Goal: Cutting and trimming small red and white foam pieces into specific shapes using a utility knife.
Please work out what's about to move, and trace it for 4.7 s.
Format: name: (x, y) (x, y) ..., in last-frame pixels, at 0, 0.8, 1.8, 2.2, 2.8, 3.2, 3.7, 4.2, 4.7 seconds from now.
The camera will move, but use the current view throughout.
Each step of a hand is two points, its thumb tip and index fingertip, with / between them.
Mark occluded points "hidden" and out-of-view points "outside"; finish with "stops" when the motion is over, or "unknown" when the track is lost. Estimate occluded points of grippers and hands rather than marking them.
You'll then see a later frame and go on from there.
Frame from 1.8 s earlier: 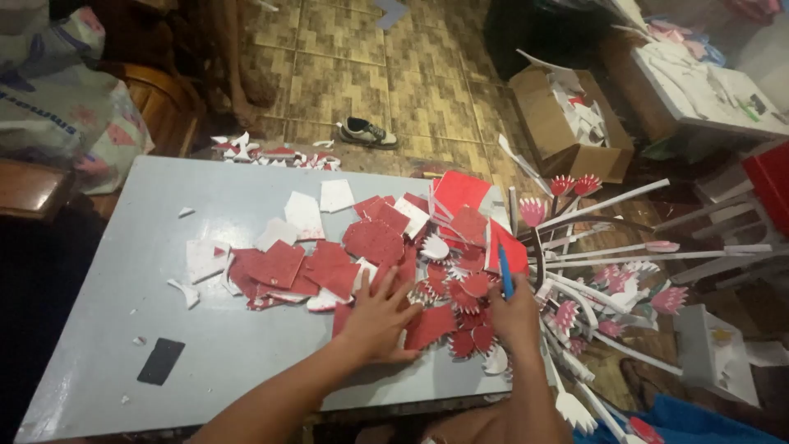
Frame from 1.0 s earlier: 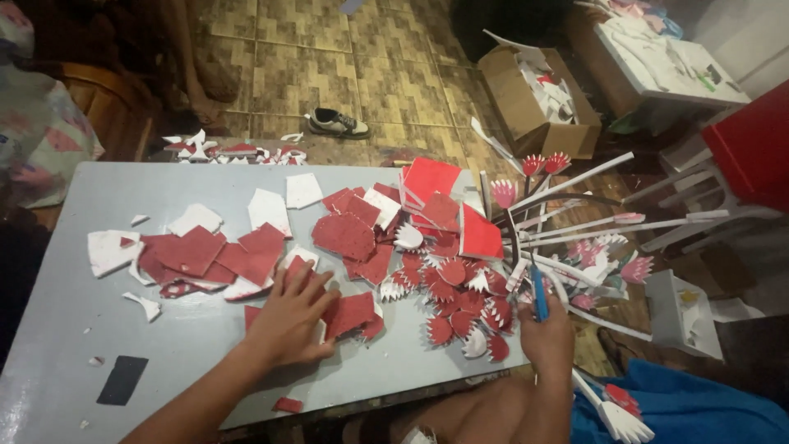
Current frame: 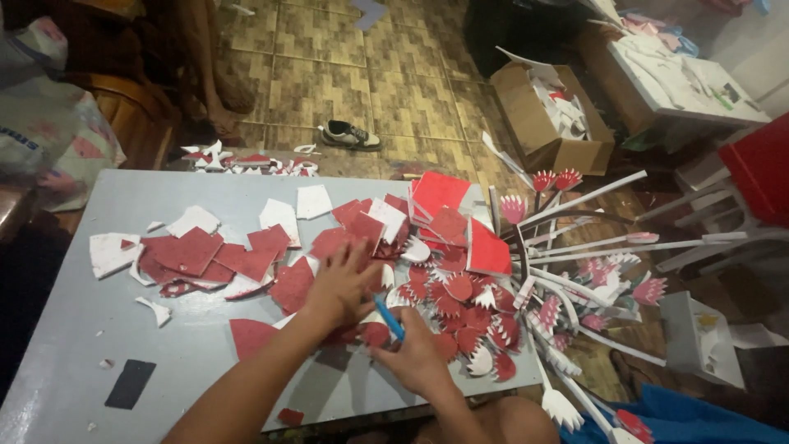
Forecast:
blue utility knife: (388, 318) (475, 279) (457, 213) (439, 228) (417, 209) (375, 206) (330, 217) (329, 327) (316, 310)
red foam piece with a curved edge: hidden hidden hidden hidden hidden hidden (310, 288) (284, 263) (284, 263)
long red foam rectangle: (325, 338) (311, 355) (311, 355) (311, 355) (311, 355) (311, 355) (311, 355) (273, 389) (232, 379)
white foam square: (387, 220) (387, 220) (364, 230) (329, 232) (291, 267) (291, 267) (272, 282) (208, 284) (208, 284)
large red foam wedge: hidden hidden hidden (260, 328) (260, 328) (260, 328) (260, 328) (252, 340) (199, 335)
red foam pentagon: (191, 252) (191, 252) (191, 252) (191, 252) (170, 251) (160, 250) (156, 240) (111, 228) (111, 228)
white foam piece with a notch: (113, 253) (113, 253) (113, 253) (113, 253) (113, 253) (46, 218) (81, 227) (59, 225) (59, 225)
red foam square: (449, 226) (449, 226) (423, 220) (407, 239) (380, 232) (353, 230) (298, 238) (283, 234) (283, 234)
left hand: (380, 305)/(384, 265) (346, 307)/(339, 274) (370, 257)/(371, 213) (338, 261)/(336, 219) (216, 230)/(187, 223) (127, 227)/(115, 224) (102, 232)/(105, 226) (177, 332)/(140, 285) (140, 387)/(126, 338)
right hand: (370, 348)/(388, 326) (451, 300)/(472, 293) (422, 233)/(434, 234) (414, 245)/(424, 250) (392, 232)/(399, 232) (363, 230)/(367, 231) (317, 240)/(321, 229) (305, 329)/(338, 299) (293, 305)/(298, 309)

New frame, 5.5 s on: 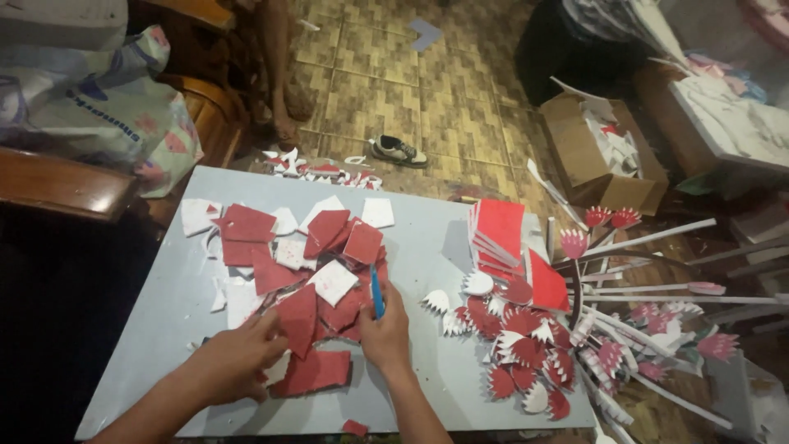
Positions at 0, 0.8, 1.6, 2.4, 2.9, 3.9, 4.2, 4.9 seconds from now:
blue utility knife: (376, 292) (404, 291) (489, 276) (443, 324) (446, 322) (469, 318) (482, 323) (442, 326)
red foam piece with a curved edge: (377, 271) (377, 271) (377, 271) (389, 320) (396, 352) (431, 325) (435, 321) (412, 305)
fan-shaped foam piece, red with a white back: hidden (208, 377) (245, 365) stops
left hand: (260, 398)/(273, 361) (230, 371)/(222, 351) (365, 317)/(381, 292) (357, 346)/(360, 342) (401, 299)/(382, 326) (410, 327)/(400, 291) (415, 324)/(412, 311) (396, 303)/(396, 299)
right hand: (369, 304)/(378, 280) (395, 293)/(413, 280) (483, 300)/(499, 287) (422, 344)/(423, 338) (419, 337)/(418, 341) (430, 324)/(449, 328) (440, 322)/(458, 329) (446, 342)/(443, 331)

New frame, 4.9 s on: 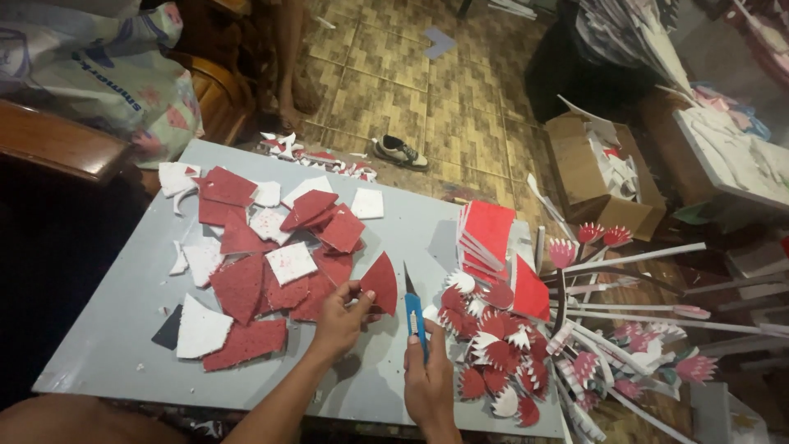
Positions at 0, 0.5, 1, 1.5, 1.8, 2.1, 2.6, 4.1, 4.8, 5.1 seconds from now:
blue utility knife: (414, 318) (400, 332) (391, 337) (392, 338) (394, 340) (393, 339) (393, 336) (373, 320) stops
red foam piece with a curved edge: (378, 285) (382, 281) (384, 283) (385, 284) (386, 285) (385, 284) (386, 285) (369, 275) stops
right hand: (416, 334)/(415, 324) (398, 354)/(407, 314) (390, 359)/(400, 317) (390, 360)/(396, 320) (394, 361)/(397, 331) (392, 361)/(396, 326) (394, 358)/(399, 320) (377, 350)/(380, 309) stops

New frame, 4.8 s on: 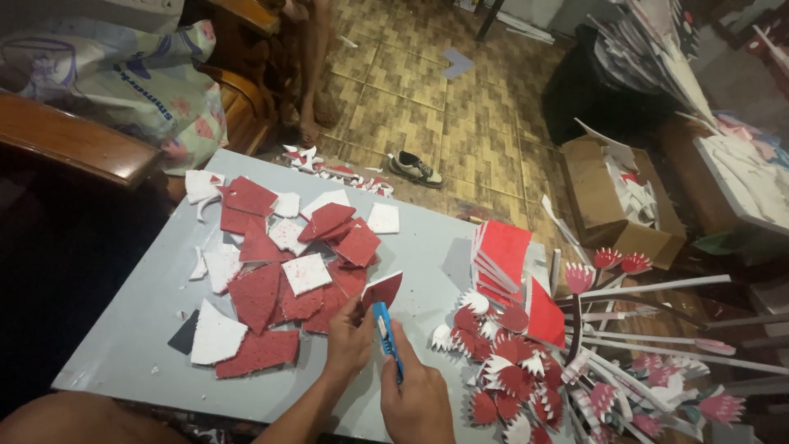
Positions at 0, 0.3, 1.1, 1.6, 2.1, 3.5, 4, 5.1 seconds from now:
blue utility knife: (386, 334) (384, 337) (384, 338) (385, 336) (383, 341) (390, 348) (422, 316) (426, 343)
red foam piece with a curved edge: (383, 290) (379, 290) (383, 295) (388, 298) (387, 298) (389, 298) (391, 306) (396, 302)
left hand: (377, 305)/(380, 293) (372, 301)/(378, 297) (377, 303)/(383, 304) (383, 308)/(387, 305) (384, 308)/(384, 315) (386, 305)/(383, 313) (377, 301)/(384, 296) (385, 308)/(387, 299)
right hand: (388, 358)/(393, 319) (387, 364)/(392, 323) (387, 365)/(391, 324) (387, 360)/(391, 321) (384, 365)/(388, 325) (394, 375)/(398, 330) (424, 337)/(421, 332) (428, 367)/(433, 350)

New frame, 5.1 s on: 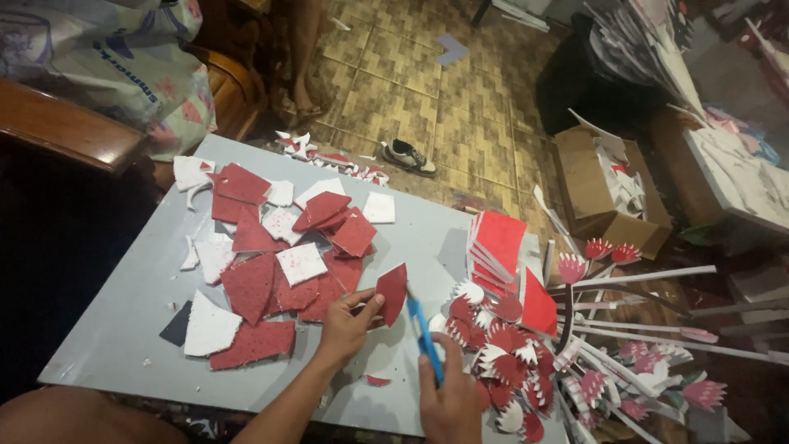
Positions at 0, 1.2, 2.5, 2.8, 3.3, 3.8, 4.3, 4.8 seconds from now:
blue utility knife: (423, 333) (399, 339) (399, 331) (401, 333) (432, 337) (410, 329) (404, 324) (404, 322)
right hand: (425, 356)/(429, 340) (402, 369)/(407, 330) (401, 361)/(403, 321) (404, 363)/(407, 322) (435, 362)/(444, 321) (411, 355)/(416, 321) (407, 352)/(411, 319) (408, 345)/(410, 315)

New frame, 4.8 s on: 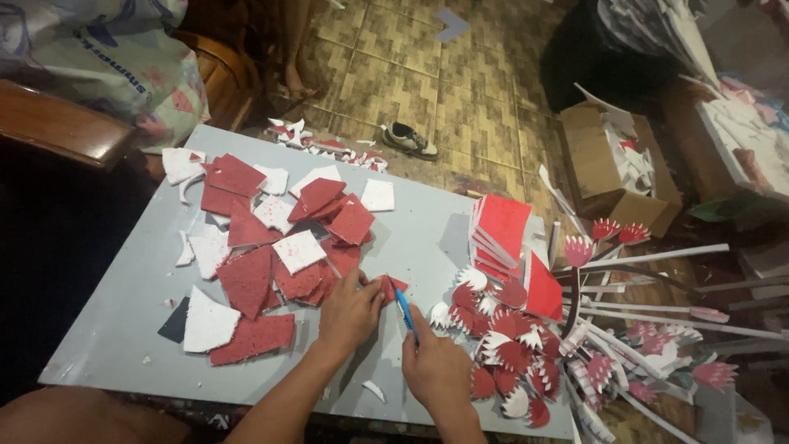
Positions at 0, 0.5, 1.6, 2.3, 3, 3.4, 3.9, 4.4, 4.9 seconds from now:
blue utility knife: (406, 312) (453, 357) (398, 322) (394, 322) (399, 318) (398, 319) (404, 317) (400, 319) (396, 317)
red foam piece with a curved edge: (388, 289) (382, 294) (386, 272) (387, 275) (393, 279) (386, 277) stops
small red foam triangle: hidden (409, 305) (378, 362) stops
left hand: (382, 294)/(382, 283) (386, 300)/(371, 269) (381, 277)/(383, 286) (382, 280)/(384, 287) (387, 288)/(390, 282) (379, 282)/(383, 279) (384, 286)/(388, 279) (379, 281)/(383, 276) (376, 282)/(380, 278)
right hand: (410, 336)/(412, 305) (461, 380)/(469, 343) (399, 349)/(407, 310) (394, 351)/(403, 311) (401, 350)/(408, 308) (399, 347)/(405, 306) (409, 338)/(409, 303) (406, 341)/(407, 305) (401, 339)/(402, 304)

